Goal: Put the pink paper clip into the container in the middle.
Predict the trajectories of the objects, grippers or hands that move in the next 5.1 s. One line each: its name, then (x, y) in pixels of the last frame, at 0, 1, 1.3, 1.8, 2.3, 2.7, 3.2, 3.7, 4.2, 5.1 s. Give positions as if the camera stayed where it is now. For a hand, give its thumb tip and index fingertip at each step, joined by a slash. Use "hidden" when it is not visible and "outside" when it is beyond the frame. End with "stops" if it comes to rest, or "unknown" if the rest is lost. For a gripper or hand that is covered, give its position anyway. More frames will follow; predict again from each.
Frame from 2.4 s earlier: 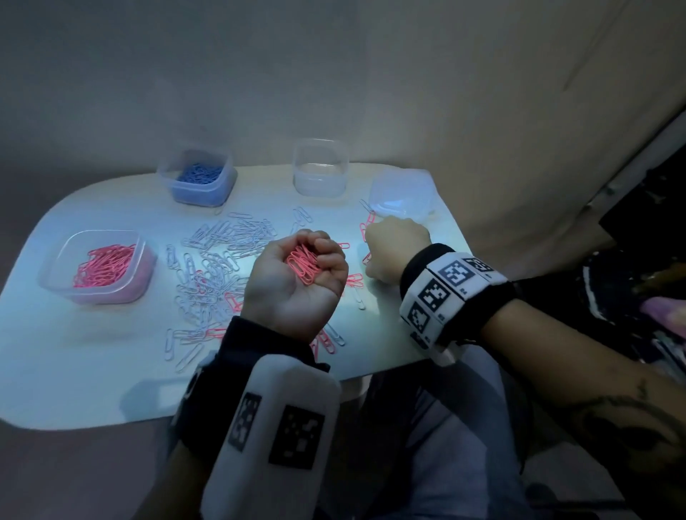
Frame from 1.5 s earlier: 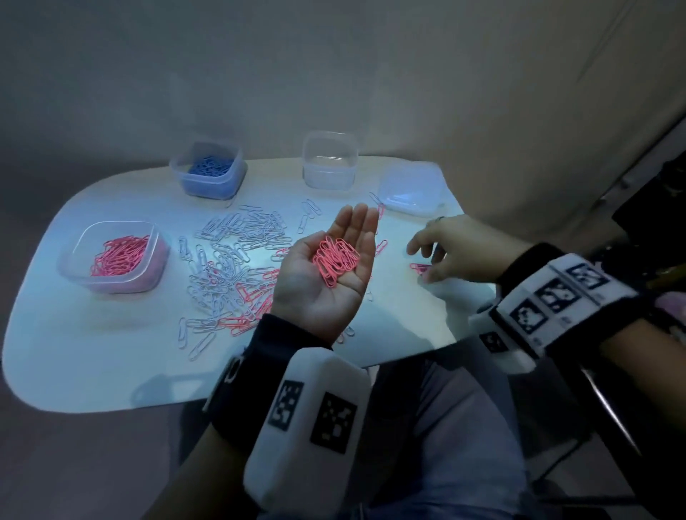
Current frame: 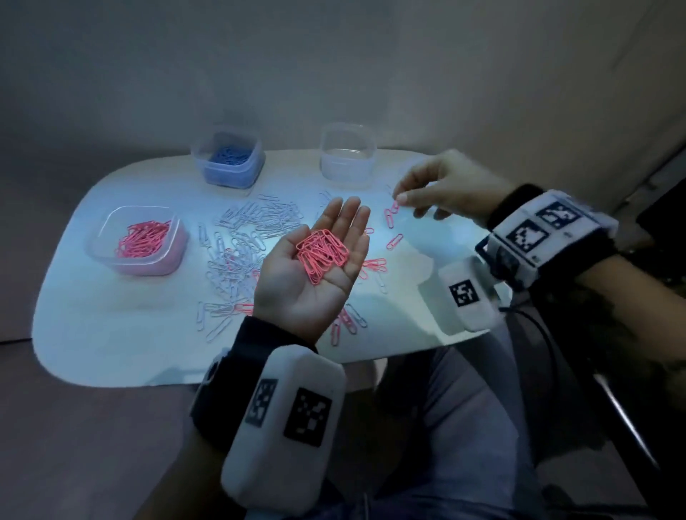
bunch of pink paper clips: (374, 265) (374, 265) (374, 265) (374, 265) (369, 266) (372, 262) (374, 253) (331, 215) (312, 247) (314, 275)
left hand: (313, 225)/(348, 201) (164, 211)/(164, 218) (194, 197)/(196, 187) (337, 270)/(343, 255) (358, 267)/(356, 263) (360, 267)/(364, 254) (369, 263)/(364, 251) (293, 178)/(360, 185) (289, 213)/(314, 187) (306, 228)/(314, 252)
right hand: (396, 199)/(393, 202) (252, 180)/(248, 190) (372, 227)/(356, 219) (381, 292)/(363, 254) (374, 271)/(374, 263) (375, 266)/(380, 262) (372, 263)/(386, 265) (325, 227)/(339, 230) (303, 219)/(302, 221) (436, 220)/(432, 216)

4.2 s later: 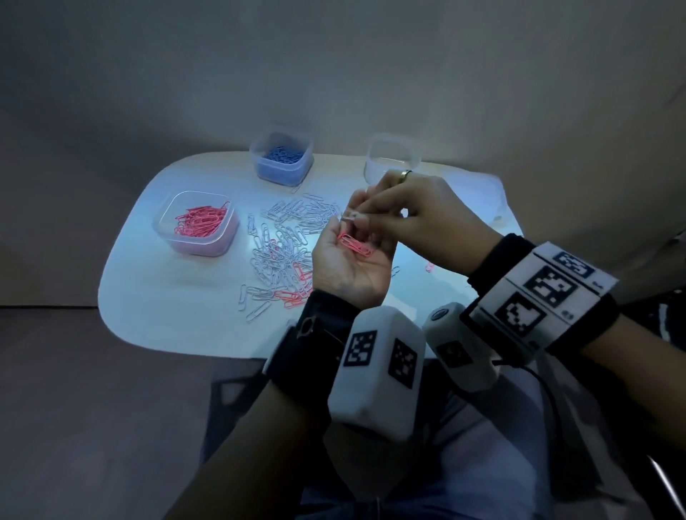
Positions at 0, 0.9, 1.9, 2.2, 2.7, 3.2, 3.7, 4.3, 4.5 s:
bunch of pink paper clips: (355, 246) (354, 272) (347, 274) (349, 274) (347, 277) (353, 278) (343, 269) (337, 284) (334, 277)
pink paper clip: (429, 266) (429, 266) (429, 266) (433, 270) (441, 276) hidden hidden hidden hidden
pink paper clip: hidden (427, 229) (424, 249) (427, 257) (422, 255) (422, 255) (422, 255) (381, 247) hidden
left hand: (336, 212)/(365, 189) (350, 227)/(358, 249) (348, 231)/(347, 259) (350, 231)/(349, 258) (348, 237)/(348, 263) (340, 244)/(376, 236) (336, 234)/(377, 227) (324, 248)/(363, 236) (318, 242)/(362, 229)
right hand: (352, 217)/(350, 219) (475, 234)/(470, 230) (413, 259)/(430, 247) (422, 270)/(429, 255) (431, 266)/(436, 269) (436, 257)/(438, 261) (430, 245)/(418, 239) (381, 244)/(389, 242) (346, 251)/(342, 245)

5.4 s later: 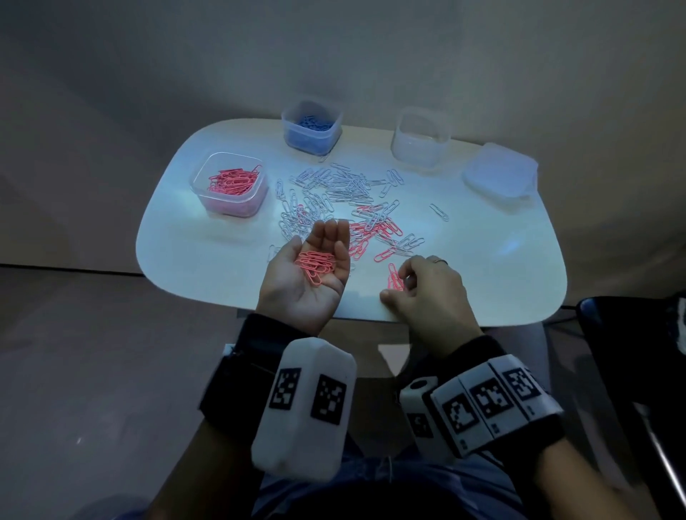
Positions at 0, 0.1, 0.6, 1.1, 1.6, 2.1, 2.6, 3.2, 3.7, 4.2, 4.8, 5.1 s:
bunch of pink paper clips: (315, 265) (316, 264) (325, 266) (354, 260) (312, 254) (355, 247) (309, 245) (331, 241) (329, 242) (320, 240) (346, 227) (338, 232)
left hand: (301, 231)/(326, 226) (303, 230)/(328, 225) (311, 232)/(342, 222) (344, 229)/(370, 222) (302, 223)/(321, 209) (344, 212)/(382, 198) (296, 212)/(332, 191) (318, 209)/(356, 185) (318, 208)/(360, 191) (307, 210)/(344, 190) (328, 198)/(367, 176) (324, 197)/(366, 180)
right hand: (382, 287)/(396, 275) (392, 281)/(397, 275) (398, 281)/(403, 290) (370, 239)/(365, 234) (390, 256)/(383, 259) (346, 225)/(351, 217) (376, 239)/(391, 226) (385, 235)/(388, 228) (386, 236)/(392, 227) (391, 225)/(404, 225) (374, 186)/(377, 183) (337, 223)/(343, 227)

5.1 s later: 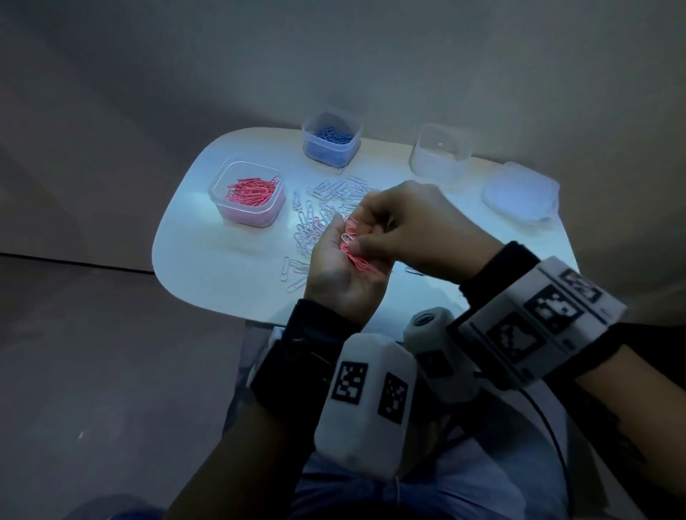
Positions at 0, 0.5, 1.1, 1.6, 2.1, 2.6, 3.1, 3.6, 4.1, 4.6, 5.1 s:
bunch of pink paper clips: (355, 249) (299, 260) (287, 255) (303, 253) (325, 257) (353, 245) (336, 253) (357, 257) (356, 255) (298, 253) (302, 254)
pink paper clip: hidden hidden hidden hidden (407, 266) (418, 269) (415, 268) (408, 223) (374, 227) hidden hidden
pink paper clip: hidden hidden hidden hidden hidden hidden hidden hidden hidden (380, 224) (395, 217)
left hand: (343, 213)/(387, 198) (290, 225)/(301, 225) (283, 220)/(281, 228) (292, 223)/(300, 220) (311, 228)/(334, 216) (340, 205)/(359, 214) (351, 221)/(345, 224) (354, 228)/(385, 213) (353, 222)/(383, 212) (291, 224)/(307, 207) (295, 225)/(312, 207)
right hand: (355, 241)/(361, 245) (385, 197)/(394, 198) (382, 277)/(393, 255) (380, 269)/(384, 263) (397, 261)/(412, 258) (361, 248)/(374, 241) (417, 273)/(419, 263) (412, 226)/(412, 222) (372, 231)/(373, 221) (386, 223)/(374, 213) (400, 218)/(401, 215)

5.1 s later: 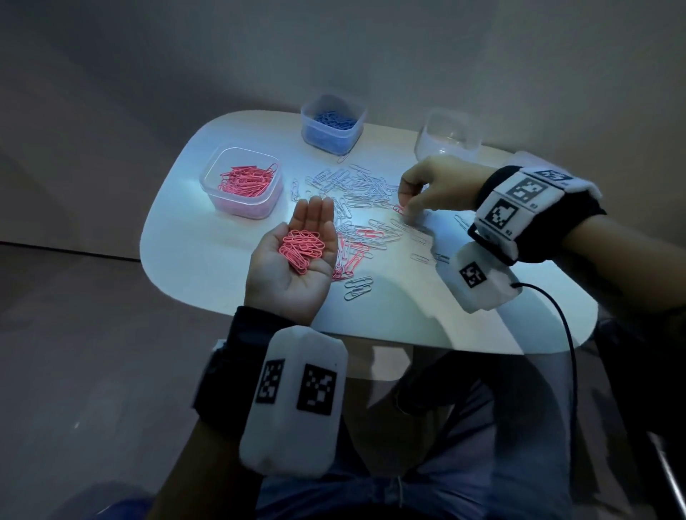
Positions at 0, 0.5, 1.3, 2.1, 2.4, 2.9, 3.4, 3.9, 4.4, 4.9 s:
bunch of pink paper clips: (301, 249) (360, 233) (258, 249) (293, 253) (255, 263) (258, 266) (261, 265) (297, 246) (285, 245) (255, 250)
pink paper clip: (400, 209) (369, 199) hidden hidden hidden hidden hidden hidden hidden hidden
left hand: (294, 217)/(312, 198) (352, 203)/(378, 191) (286, 230)/(268, 229) (287, 221)/(305, 204) (246, 233)/(262, 214) (249, 237)/(262, 217) (253, 235)/(265, 216) (289, 217)/(310, 198) (285, 211)/(285, 207) (262, 220)/(255, 223)
right hand: (405, 210)/(406, 207) (374, 207)/(377, 205) (370, 236)/(365, 228) (328, 168)/(332, 183) (343, 210)/(344, 212) (319, 212)/(331, 208) (336, 210)/(341, 203) (331, 192)/(343, 197) (385, 187)/(382, 193) (354, 274)/(353, 246)

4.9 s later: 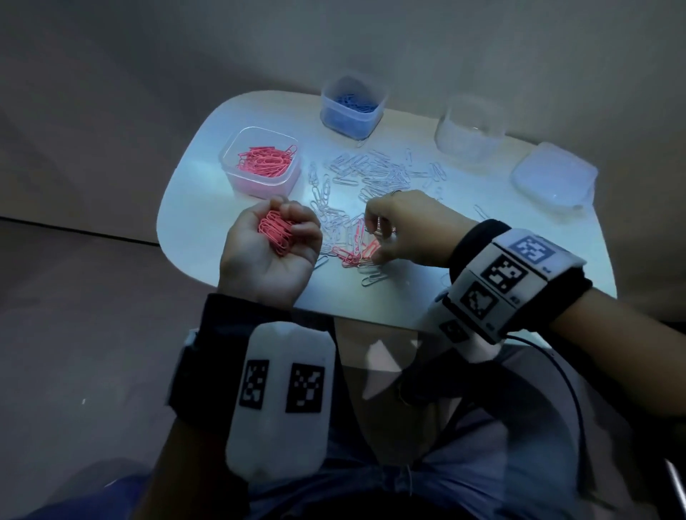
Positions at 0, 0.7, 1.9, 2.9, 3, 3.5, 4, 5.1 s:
bunch of pink paper clips: (275, 231) (271, 240) (315, 220) (303, 240) (305, 239) (306, 242) (330, 243) (316, 243)
left hand: (284, 200)/(277, 202) (279, 210)/(273, 211) (313, 183)/(338, 166) (295, 208)/(320, 189) (298, 205)/(323, 187) (301, 207)/(327, 188) (325, 208)/(355, 194) (307, 211)/(328, 193)
right hand: (371, 260)/(370, 233) (349, 254)/(345, 247) (399, 207)/(394, 193) (376, 236)/(379, 218) (374, 239)/(376, 225) (376, 217)/(381, 224) (350, 208)/(346, 211) (364, 184)/(378, 194)

